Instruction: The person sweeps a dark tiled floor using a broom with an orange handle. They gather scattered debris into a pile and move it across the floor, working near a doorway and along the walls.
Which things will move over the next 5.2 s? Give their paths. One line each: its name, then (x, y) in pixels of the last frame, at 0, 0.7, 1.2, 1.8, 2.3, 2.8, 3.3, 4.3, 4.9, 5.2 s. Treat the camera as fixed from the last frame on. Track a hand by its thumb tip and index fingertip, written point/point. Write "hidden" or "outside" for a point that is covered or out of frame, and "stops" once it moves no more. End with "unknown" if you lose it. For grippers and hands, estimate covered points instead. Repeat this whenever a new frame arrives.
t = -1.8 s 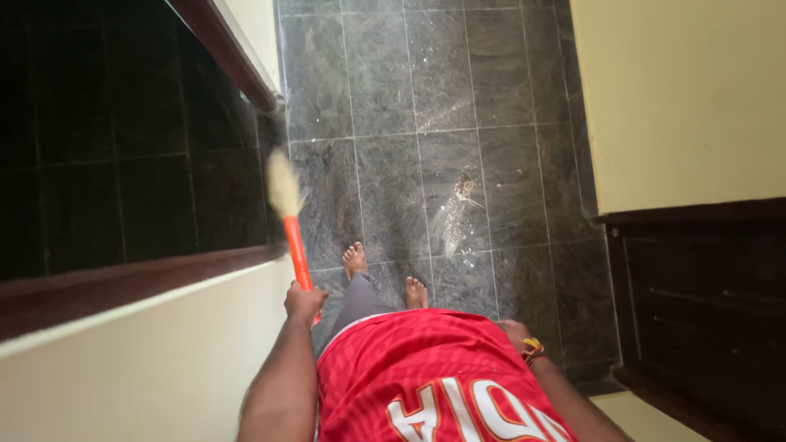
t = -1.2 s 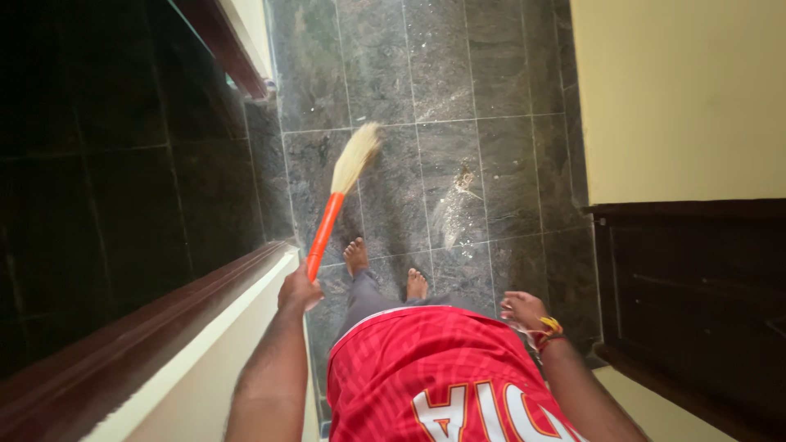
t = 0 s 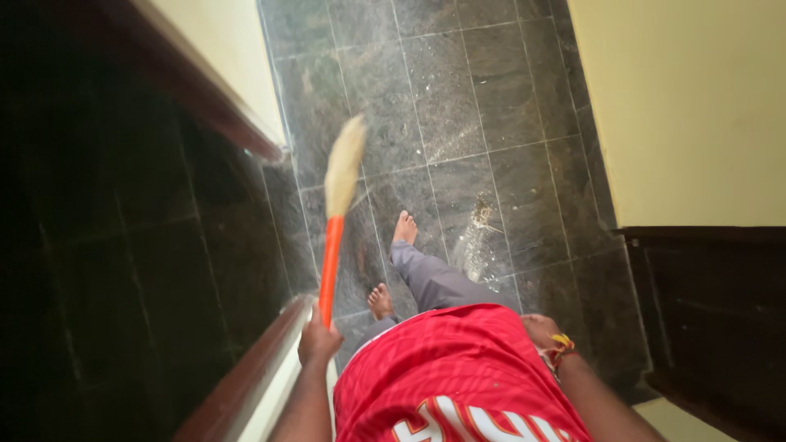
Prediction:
grass broom with orange handle: (335, 226) (371, 177) (250, 211) (288, 163) (183, 254) (172, 253) (97, 164) (99, 180) (93, 120) (39, 108)
left hand: (332, 327)/(316, 301) (337, 246)/(331, 227) (278, 279)/(259, 270) (266, 240)/(261, 218) (236, 281)/(219, 286) (229, 268)/(229, 276) (161, 193)/(164, 195) (124, 361)/(122, 372) (32, 277)/(32, 291) outside
right hand: (517, 312)/(511, 312) (506, 243)/(502, 246) (477, 192)/(474, 197) (453, 219)/(452, 224) (413, 190)/(410, 191) (346, 130)/(342, 132) (132, 117)/(127, 149) (153, 171)/(156, 167) (140, 131)/(141, 132) (102, 86)/(95, 91)

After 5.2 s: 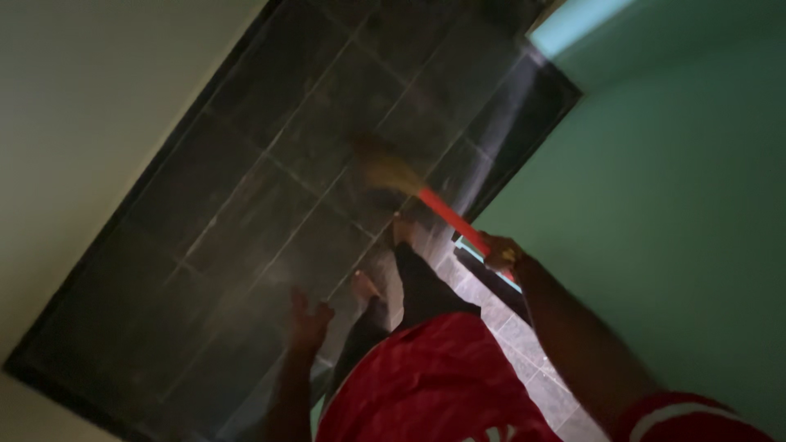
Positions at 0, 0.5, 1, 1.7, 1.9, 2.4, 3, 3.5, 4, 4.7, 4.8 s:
grass broom with orange handle: (429, 198) (499, 175) (534, 135) (547, 89) (593, 91) (553, 37) outside outside outside outside outside
left hand: (329, 304)/(302, 294) (362, 219)/(328, 191) (354, 207)/(331, 185) (339, 110)/(329, 111) (328, 121)/(327, 112) (347, 137)/(344, 125) (380, 113)/(376, 119) (384, 157)/(377, 150) (378, 115)/(356, 118) (372, 150)/(350, 156) (374, 154)/(350, 160)
right hand: (490, 254)/(476, 237) (518, 224)/(510, 212) (521, 205)/(520, 184) (552, 168)/(558, 148) (569, 144)/(572, 143) (615, 120)/(612, 97) (564, 44)/(547, 13) outside outside (542, 39)/(536, 33) (537, 58)/(531, 53)

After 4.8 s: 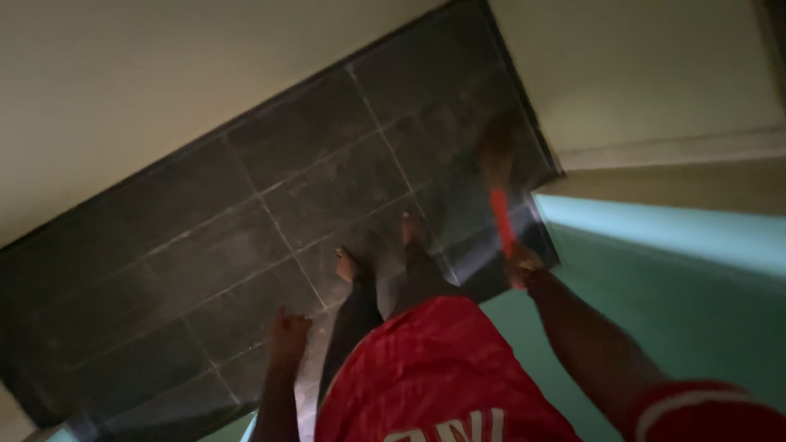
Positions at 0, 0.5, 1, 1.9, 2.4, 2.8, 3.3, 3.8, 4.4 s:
grass broom with orange handle: (499, 199) (426, 214) (515, 210) (402, 201) (389, 228) (354, 202) (397, 156) (370, 106) (436, 50)
left hand: (307, 317)/(289, 305) (312, 322)/(312, 312) (313, 330)/(312, 331) (333, 290)/(307, 273) (295, 316)/(270, 306) (280, 323)/(258, 316) (246, 279)/(237, 277) (260, 187)/(245, 180) (286, 210)/(274, 207)
right hand: (498, 267)/(497, 257) (487, 282)/(482, 266) (563, 275)/(559, 254) (480, 248)/(471, 231) (443, 258)/(434, 247) (446, 233)/(438, 219) (452, 173)/(447, 164) (469, 129)/(461, 123) (517, 75)/(517, 69)

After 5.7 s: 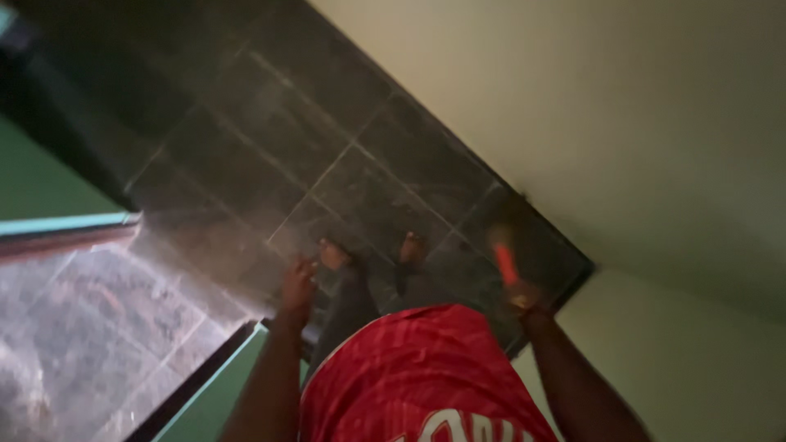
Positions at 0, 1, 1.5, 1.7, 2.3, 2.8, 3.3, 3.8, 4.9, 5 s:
grass broom with orange handle: (504, 254) (328, 242) (322, 210) (344, 245) (242, 218) (308, 156) (197, 127) (241, 107) (120, 152) (101, 145)
left hand: (312, 278)/(315, 260) (274, 310)/(260, 289) (266, 319)/(268, 309) (284, 322)/(286, 315) (250, 304)/(249, 299) (190, 286)/(182, 276) (183, 269)/(172, 261) (182, 247)/(171, 241) (81, 218)/(71, 208) (56, 216)/(40, 209)
right hand: (501, 298)/(504, 300) (369, 277)/(369, 266) (375, 256)/(374, 243) (376, 257)/(375, 246) (325, 235)/(321, 229) (351, 190)/(353, 184) (298, 134)/(280, 119) (303, 122)/(304, 123) (178, 115)/(177, 114) (170, 100)/(169, 99)

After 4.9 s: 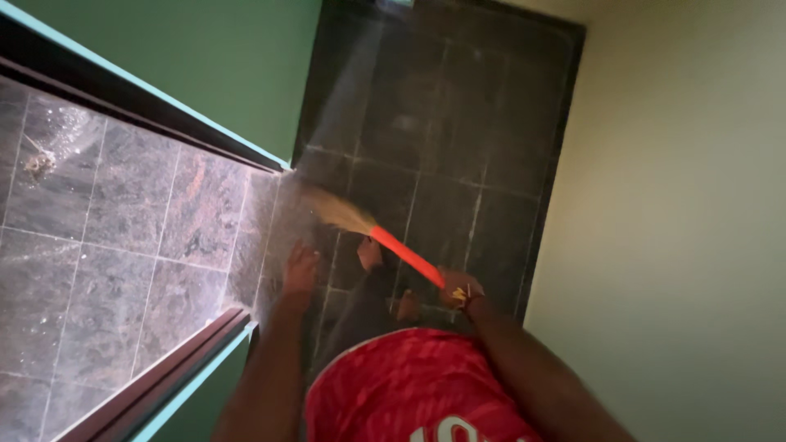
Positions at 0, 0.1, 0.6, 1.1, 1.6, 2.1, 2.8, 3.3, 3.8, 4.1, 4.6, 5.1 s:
grass broom with orange handle: (379, 235) (376, 215) (551, 197) (543, 124) (539, 54) (492, 37) (402, 11) (391, 5) (411, 55) (405, 128) (354, 128) (313, 210)
left hand: (316, 259)/(320, 247) (310, 247)/(308, 230) (304, 209)/(298, 198) (335, 167)/(328, 164) (370, 95)/(359, 95) (365, 131)/(346, 127) (353, 179)/(331, 183) (359, 198)/(340, 205) (348, 230)/(333, 237) (340, 233)/(325, 236) (319, 272)/(309, 272) (302, 297)/(294, 296)
right hand: (442, 283)/(438, 270) (450, 272)/(447, 259) (529, 251)/(526, 243) (569, 207)/(572, 189) (606, 104)/(598, 90) (574, 54)/(559, 43) outside (439, 13)/(433, 10) (507, 84)/(500, 81) (455, 141)/(450, 139) (439, 128)/(427, 126) (385, 198)/(378, 197)

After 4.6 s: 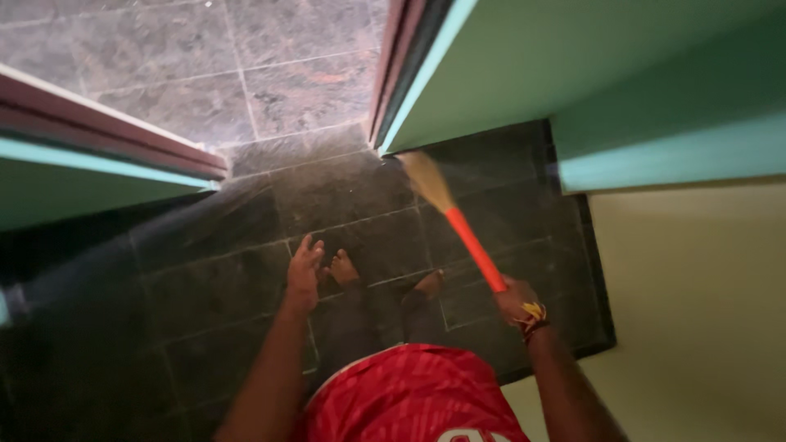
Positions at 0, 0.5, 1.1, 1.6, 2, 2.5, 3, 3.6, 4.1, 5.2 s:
grass broom with orange handle: (456, 217) (368, 215) (355, 250) (294, 160) (322, 188) (301, 106) (227, 79) (278, 164) (225, 69) (197, 70)
left hand: (316, 253)/(308, 240) (287, 251)/(279, 239) (292, 276)/(287, 266) (253, 279)/(250, 269) (263, 287)/(261, 277) (223, 256)/(218, 253) (208, 187)/(198, 186) (221, 241)/(215, 237) (203, 246)/(199, 241) (121, 201)/(130, 201)
right hand: (496, 292)/(490, 279) (411, 275)/(408, 267) (361, 281)/(365, 277) (351, 242)/(355, 237) (343, 217)/(348, 216) (327, 170)/(332, 170) (283, 117)/(288, 118) (358, 159)/(346, 153) (302, 101)/(291, 92) (253, 82)/(255, 82)

